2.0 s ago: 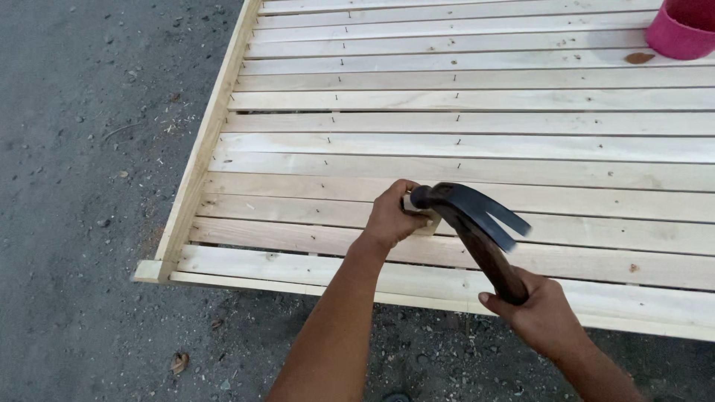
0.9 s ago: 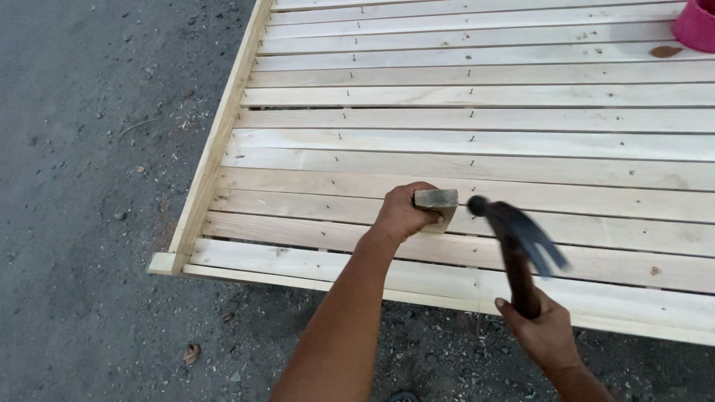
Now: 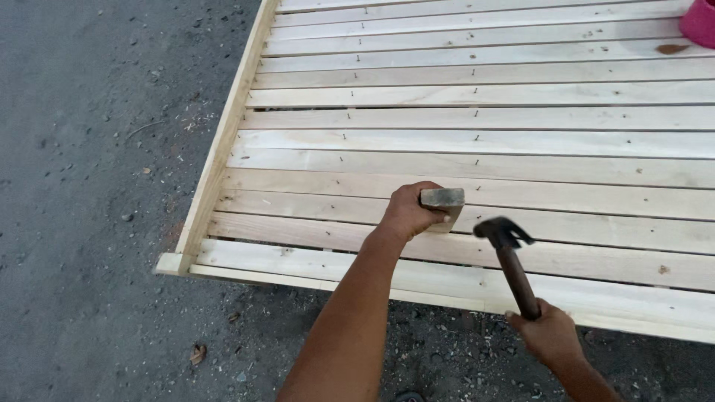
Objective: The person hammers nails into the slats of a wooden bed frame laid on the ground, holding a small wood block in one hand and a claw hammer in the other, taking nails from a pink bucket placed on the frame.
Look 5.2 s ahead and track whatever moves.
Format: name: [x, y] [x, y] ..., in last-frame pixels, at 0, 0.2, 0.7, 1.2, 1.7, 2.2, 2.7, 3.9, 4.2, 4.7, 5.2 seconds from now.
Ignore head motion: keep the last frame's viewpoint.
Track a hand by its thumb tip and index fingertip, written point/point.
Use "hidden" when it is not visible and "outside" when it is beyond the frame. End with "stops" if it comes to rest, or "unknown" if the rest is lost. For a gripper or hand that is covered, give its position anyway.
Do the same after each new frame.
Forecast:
claw hammer with dark wooden handle: [512, 262] [529, 267] [533, 260] [514, 283] [521, 257] [505, 249] [518, 263] [518, 238] [536, 205] [520, 210] [509, 228]
left hand: [447, 222]/[445, 197] [449, 221]/[447, 196] [450, 222]/[450, 197] [448, 222]/[447, 198] [441, 222]/[439, 197] [436, 218]/[432, 191] [437, 217]/[432, 190] [436, 212]/[432, 185] stops
right hand: [508, 315]/[522, 316] [511, 314]/[524, 314] [518, 312]/[532, 315] [524, 337]/[533, 331] [533, 299]/[543, 294] [529, 285]/[540, 278] [549, 300]/[557, 293] [530, 274]/[540, 273] [527, 251]/[541, 257] [524, 254]/[539, 255] [524, 268]/[538, 265]

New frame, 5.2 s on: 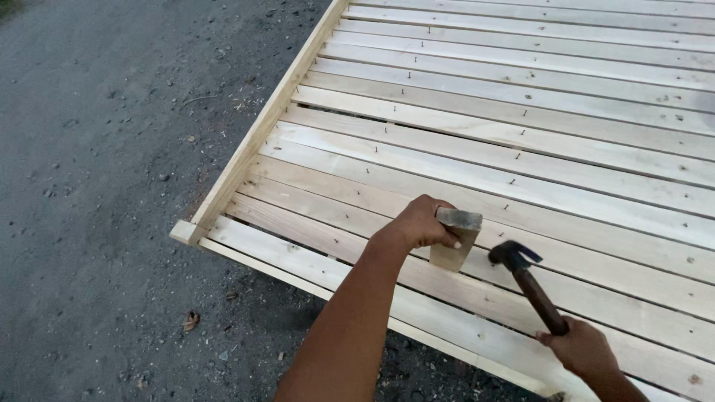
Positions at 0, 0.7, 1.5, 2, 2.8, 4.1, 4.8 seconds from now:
claw hammer with dark wooden handle: [528, 284] [531, 294] [527, 298] [542, 297] [576, 228] [546, 274] [542, 279]
small wood block: [456, 237] [471, 249] [455, 213] [461, 216] [464, 218] [467, 214] [470, 213]
left hand: [456, 249]/[459, 222] [464, 270]/[471, 239] [457, 228]/[460, 200] [463, 230]/[467, 202] [463, 233]/[469, 207] [468, 226]/[473, 201] [471, 223]/[474, 198]
right hand: [535, 332]/[551, 333] [536, 352]/[548, 352] [535, 357]/[546, 355] [539, 347]/[556, 351] [551, 286]/[567, 293] [538, 317]/[553, 318] [537, 322]/[553, 324]

